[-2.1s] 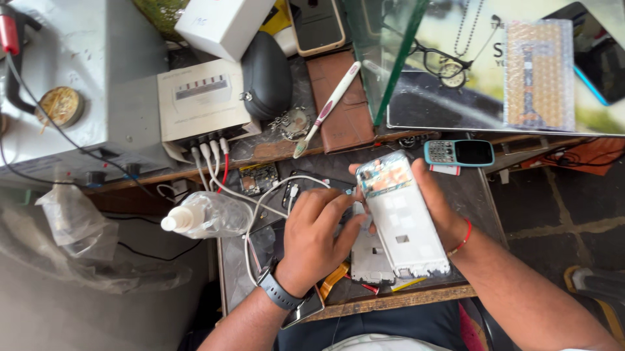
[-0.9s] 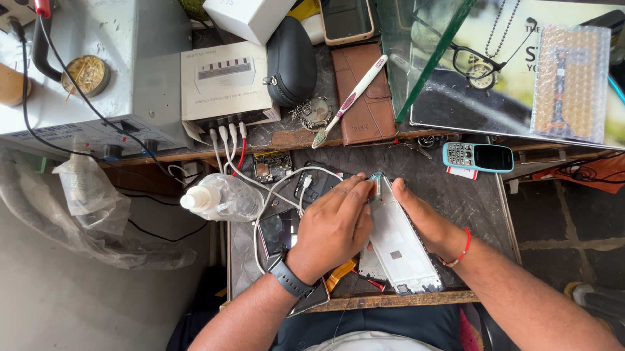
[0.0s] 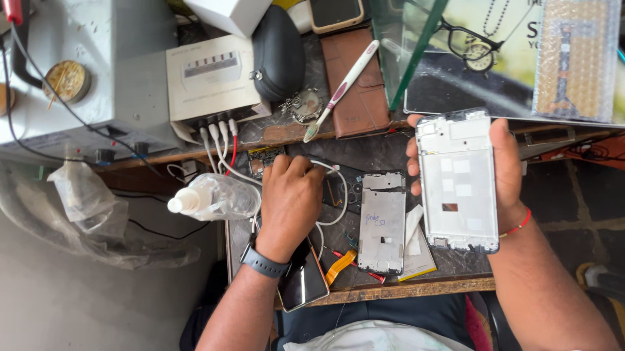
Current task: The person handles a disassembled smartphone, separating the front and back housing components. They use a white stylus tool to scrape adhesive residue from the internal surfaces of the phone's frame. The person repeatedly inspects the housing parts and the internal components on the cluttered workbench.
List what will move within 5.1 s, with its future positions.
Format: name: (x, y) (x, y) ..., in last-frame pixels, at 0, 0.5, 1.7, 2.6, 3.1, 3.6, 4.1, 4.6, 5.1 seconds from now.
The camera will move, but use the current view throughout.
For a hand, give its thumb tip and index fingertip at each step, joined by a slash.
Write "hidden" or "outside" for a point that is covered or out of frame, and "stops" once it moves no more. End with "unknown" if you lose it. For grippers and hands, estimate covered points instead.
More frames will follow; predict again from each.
silver phone frame with black rim: (457, 181) (465, 177) (488, 174) (457, 189) (426, 190) (416, 186) (413, 193) (409, 192) (436, 175)
cracked phone frame with blue patch: (382, 222) (382, 222) (362, 167) (366, 170) (353, 172) (350, 178) (353, 199) (347, 197) (306, 174)
left hand: (318, 181)/(322, 176) (357, 212)/(347, 200) (328, 206)/(358, 156) (344, 195)/(354, 169) (345, 196)/(344, 170) (348, 190)/(349, 174) (344, 184)/(350, 168) (337, 184)/(327, 148) (291, 164)/(260, 126)
right hand: (507, 118)/(414, 124) (525, 116)/(425, 120) (575, 122)/(456, 107) (514, 134)/(422, 139) (465, 134)/(403, 144) (457, 141)/(411, 143) (450, 147)/(411, 151) (446, 146)/(402, 153) (483, 129)/(426, 132)

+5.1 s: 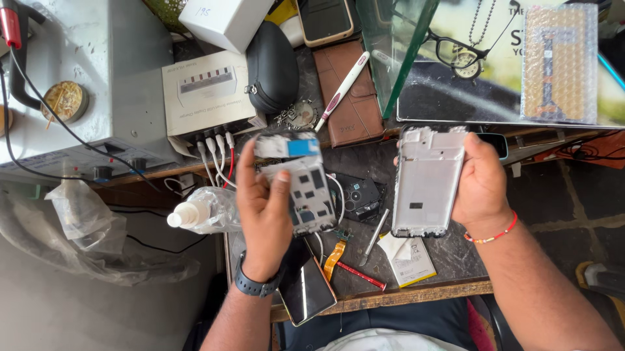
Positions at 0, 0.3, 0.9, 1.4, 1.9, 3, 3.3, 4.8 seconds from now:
silver phone frame with black rim: (428, 182) (393, 214) (391, 244) (391, 243) (416, 213) (405, 215) (402, 213) (405, 202)
cracked phone frame with blue patch: (301, 184) (341, 198) (332, 187) (335, 187) (301, 189) (342, 216) stops
left hand: (286, 175)/(256, 139) (336, 195)/(337, 174) (349, 207)/(344, 190) (347, 206)/(346, 195) (303, 200)/(310, 191) (343, 201)/(324, 169) (344, 203)/(316, 157) (344, 206)/(319, 168)
right hand: (470, 137)/(417, 141) (408, 171)/(380, 174) (386, 208)/(375, 206) (388, 206)/(377, 203) (423, 166)/(400, 174) (422, 169)/(381, 169) (421, 166)/(381, 167) (434, 160)/(405, 162)

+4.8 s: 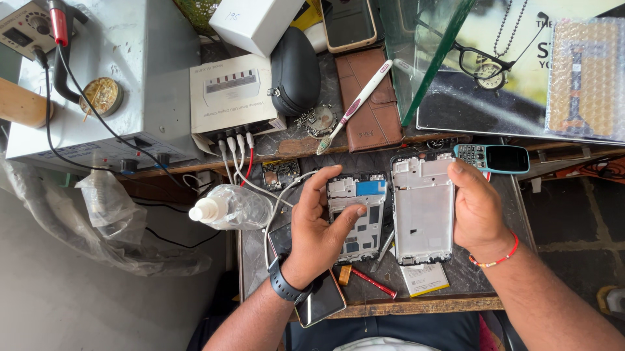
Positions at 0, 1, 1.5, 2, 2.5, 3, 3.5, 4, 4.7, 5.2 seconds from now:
cracked phone frame with blue patch: (356, 217) (355, 218) (362, 213) (363, 213) (361, 212) (359, 213) (361, 213) (360, 214) (359, 210) (361, 200)
left hand: (362, 208)/(340, 169) (348, 205)/(337, 163) (358, 207)/(340, 165) (360, 205)/(341, 159) (356, 203)/(336, 157) (357, 205)/(335, 155) (358, 205)/(337, 155) (358, 204)/(336, 154) (355, 202)/(327, 145) (355, 197)/(326, 147)
right hand: (457, 168)/(426, 167) (458, 167)/(426, 167) (456, 167)/(426, 166) (456, 167)/(424, 166) (453, 170)/(421, 169) (455, 171)/(422, 169) (444, 180)/(413, 171) (438, 184)/(407, 179) (422, 198)/(405, 175) (436, 194)/(412, 171)

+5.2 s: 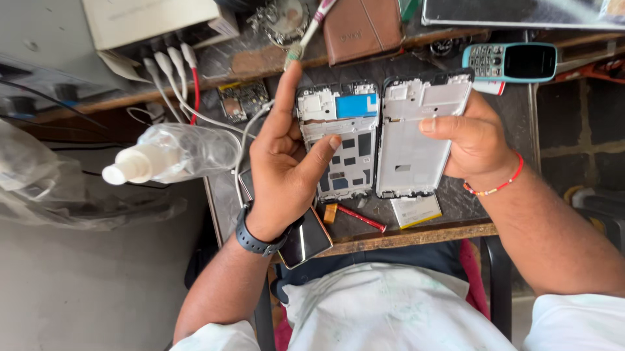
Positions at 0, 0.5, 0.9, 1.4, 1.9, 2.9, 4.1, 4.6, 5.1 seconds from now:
left hand: (333, 139)/(290, 71) (333, 139)/(289, 77) (333, 140)/(290, 79) (340, 146)/(294, 78) (332, 140)/(285, 73) (312, 140)/(294, 82) (307, 135)/(294, 82) stops
right hand: (432, 127)/(403, 99) (432, 128)/(407, 100) (429, 129)/(403, 98) (432, 127)/(408, 101) (438, 134)/(400, 113) (434, 134)/(407, 113) (424, 135)/(402, 108) (425, 135)/(403, 104) (425, 134)/(403, 101)

